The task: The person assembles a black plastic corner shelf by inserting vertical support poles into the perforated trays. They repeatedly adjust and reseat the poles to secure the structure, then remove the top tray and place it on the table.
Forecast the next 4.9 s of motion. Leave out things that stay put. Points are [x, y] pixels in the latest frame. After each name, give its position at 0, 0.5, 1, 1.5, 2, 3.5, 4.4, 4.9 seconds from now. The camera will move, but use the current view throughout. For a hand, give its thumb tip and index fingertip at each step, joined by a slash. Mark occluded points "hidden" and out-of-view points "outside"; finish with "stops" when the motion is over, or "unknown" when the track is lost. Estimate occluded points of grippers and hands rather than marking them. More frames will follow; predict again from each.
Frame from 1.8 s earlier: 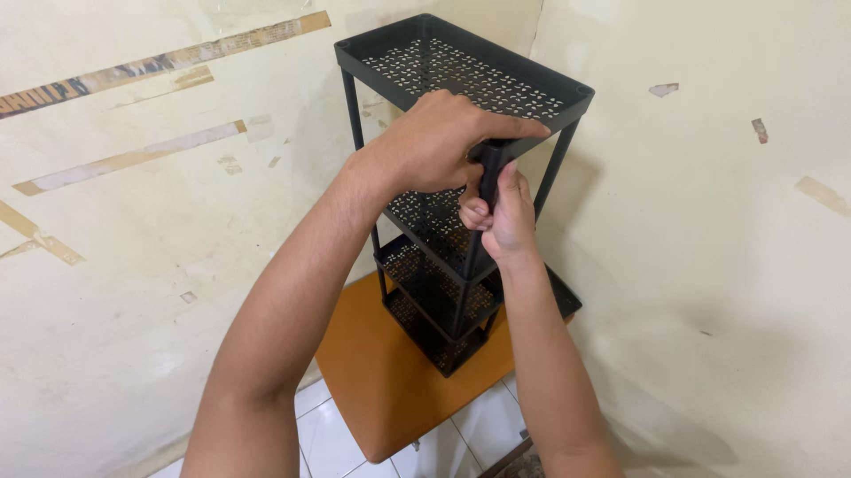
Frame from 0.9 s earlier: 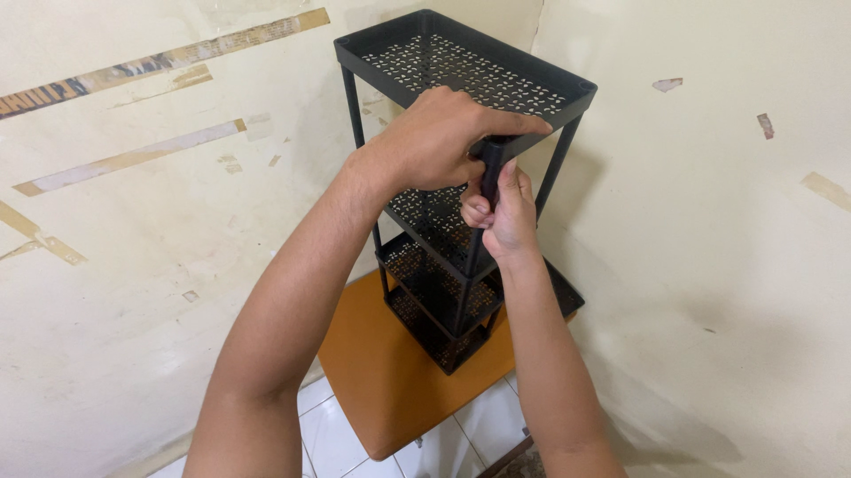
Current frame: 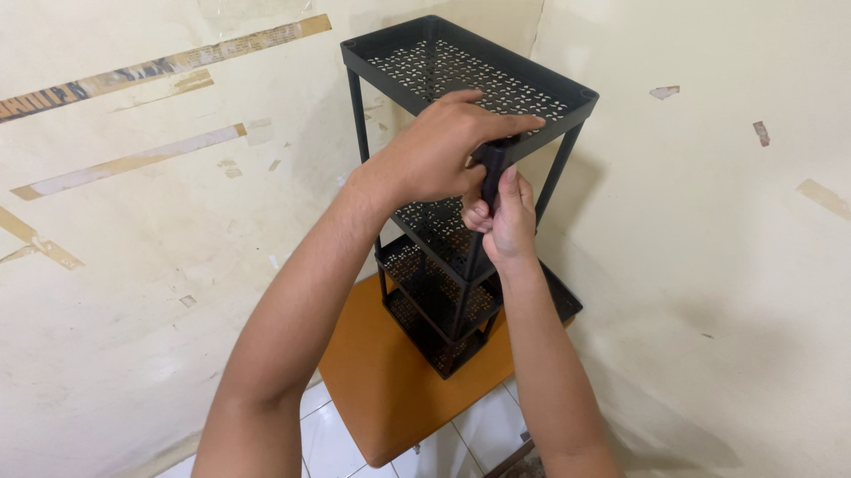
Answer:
black plastic tiered shelf rack: [451, 228] [441, 220] [426, 217] [417, 215] stops
black perforated tray: [467, 81] [459, 88] [440, 88] [438, 88] [439, 87] [435, 82] stops
black support pole: [483, 215] [476, 221] [465, 223] [465, 224] [468, 223] stops
left hand: [470, 172]/[541, 120] [440, 181]/[442, 170] [444, 165]/[490, 195] [448, 156]/[489, 200] [448, 151]/[481, 207] [444, 148]/[478, 205] [443, 148]/[475, 209] [447, 147]/[486, 200]
right hand: [517, 166]/[477, 181] [517, 176]/[521, 175] [492, 169]/[466, 114] [506, 158]/[450, 127] [511, 159]/[446, 124] [504, 158]/[427, 125] [501, 165]/[420, 128] [501, 158]/[423, 116]

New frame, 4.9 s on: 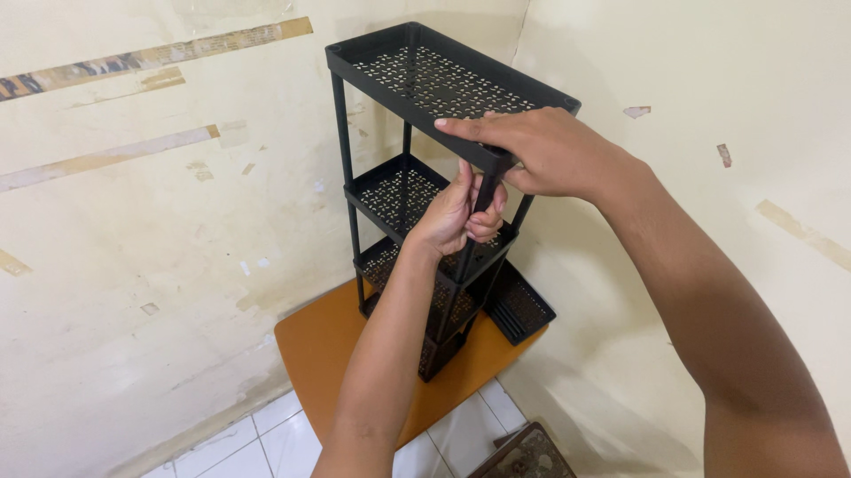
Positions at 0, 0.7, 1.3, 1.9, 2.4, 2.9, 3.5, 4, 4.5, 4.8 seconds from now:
black plastic tiered shelf rack: [431, 216] [430, 214] [430, 213] [428, 212] [428, 212] [426, 212] [430, 212] [430, 213] [436, 211] [450, 218]
left hand: [457, 154]/[494, 207] [458, 148]/[490, 200] [468, 150]/[489, 198] [467, 150]/[487, 199] [467, 152]/[488, 196] [463, 152]/[483, 199] [464, 155]/[486, 199] [460, 152]/[480, 203] [471, 161]/[488, 186] [450, 188]/[444, 176]
right hand: [513, 167]/[441, 123] [502, 156]/[436, 113] [509, 154]/[435, 109] [510, 156]/[433, 109] [502, 153]/[432, 105] [502, 156]/[428, 107] [494, 162]/[429, 106] [489, 159]/[430, 114] [488, 155]/[448, 88] [530, 171]/[548, 121]

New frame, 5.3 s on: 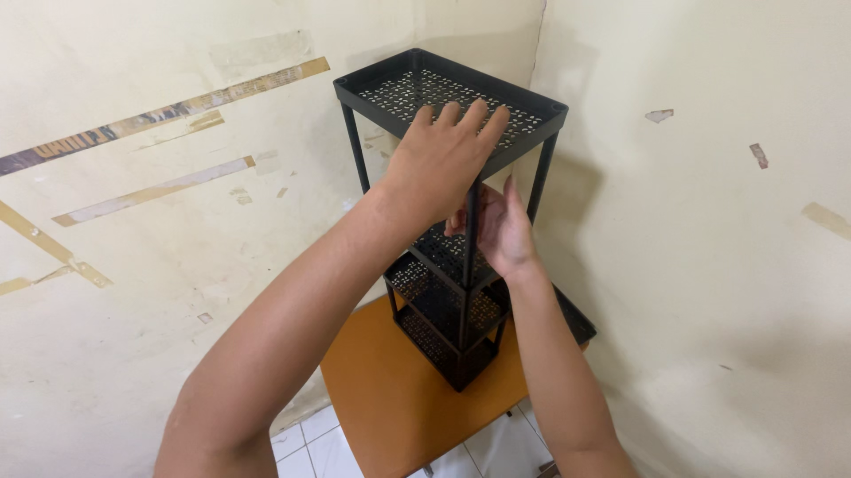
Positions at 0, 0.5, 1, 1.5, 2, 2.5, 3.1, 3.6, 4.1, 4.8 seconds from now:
left hand: [448, 192]/[496, 105] [453, 190]/[490, 148] [451, 190]/[518, 129] [457, 183]/[522, 123] [450, 184]/[515, 117] [461, 179]/[496, 141] [460, 182]/[525, 121] [467, 178]/[527, 125] [460, 181]/[525, 122] [464, 175]/[529, 125]
right hand: [518, 176]/[467, 201] [502, 172]/[459, 202] [494, 173]/[462, 207] [497, 170]/[463, 204] [491, 172]/[455, 204] [492, 172]/[460, 193] [493, 171]/[458, 201] stops

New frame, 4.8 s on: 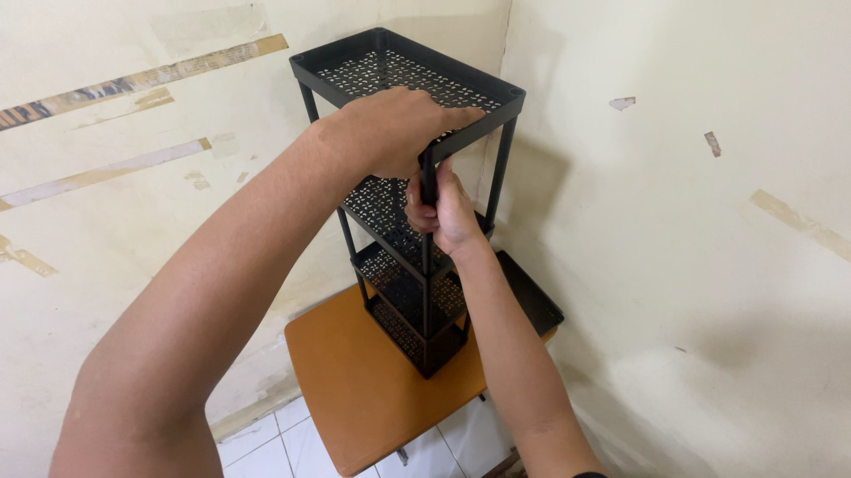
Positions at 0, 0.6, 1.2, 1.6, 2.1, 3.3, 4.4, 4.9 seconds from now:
left hand: [416, 161]/[480, 109] [408, 167]/[471, 109] [399, 155]/[468, 118] [404, 153]/[458, 129] [480, 134]/[449, 138] [451, 138]/[440, 135] [410, 182]/[457, 126] [415, 168]/[441, 141]
right hand: [453, 155]/[419, 199] [456, 160]/[416, 194] [422, 186]/[472, 138] [426, 185]/[474, 139] [468, 163]/[422, 191] [457, 156]/[427, 199] [463, 155]/[432, 201] [460, 154]/[424, 177]

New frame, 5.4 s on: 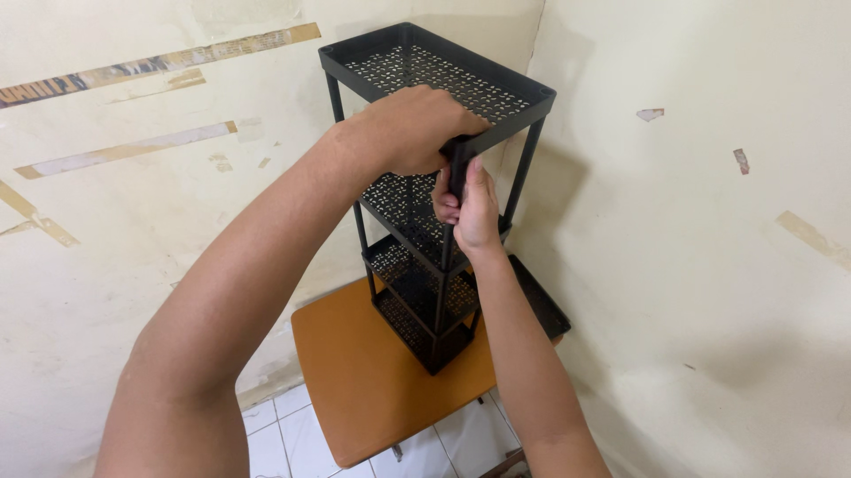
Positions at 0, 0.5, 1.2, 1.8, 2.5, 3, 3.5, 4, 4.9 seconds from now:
left hand: [438, 159]/[472, 144] [440, 159]/[478, 137] [437, 171]/[467, 144] [435, 164]/[474, 143] [435, 163]/[474, 141] [436, 166]/[478, 139] [438, 166]/[485, 133] stops

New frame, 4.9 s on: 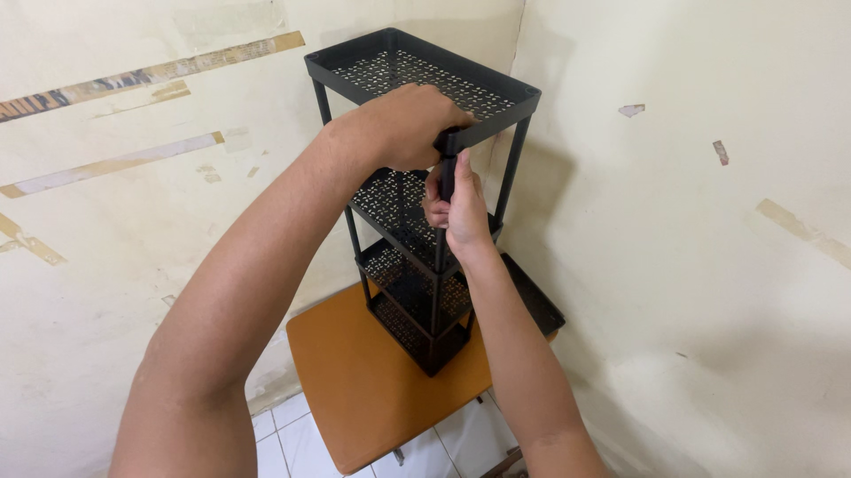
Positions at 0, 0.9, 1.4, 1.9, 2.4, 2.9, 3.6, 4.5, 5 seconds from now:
black plastic tiered shelf rack: [424, 211] [424, 211] [422, 212] [418, 217] [413, 222] [402, 224] [413, 226] [413, 234] [409, 234]
black perforated tray: [423, 84] [426, 87] [420, 93] [420, 93] [418, 96] [393, 93] [406, 109] [428, 117] [431, 114]
black support pole: [444, 214] [447, 217] [444, 221] [444, 221] [492, 217] [505, 177] [517, 157] stops
left hand: [427, 151]/[470, 132] [434, 159]/[474, 130] [391, 175]/[394, 132] [402, 265]/[395, 235] [426, 270]/[409, 250] [431, 256]/[426, 250] [444, 253]/[438, 232] [321, 217]/[315, 196] [360, 185]/[415, 143]
right hand: [470, 151]/[437, 195] [475, 166]/[440, 197] [485, 303]/[464, 297] outside outside [528, 437]/[522, 432] [391, 260]/[389, 234] [397, 188]/[366, 185] [421, 182]/[375, 192]

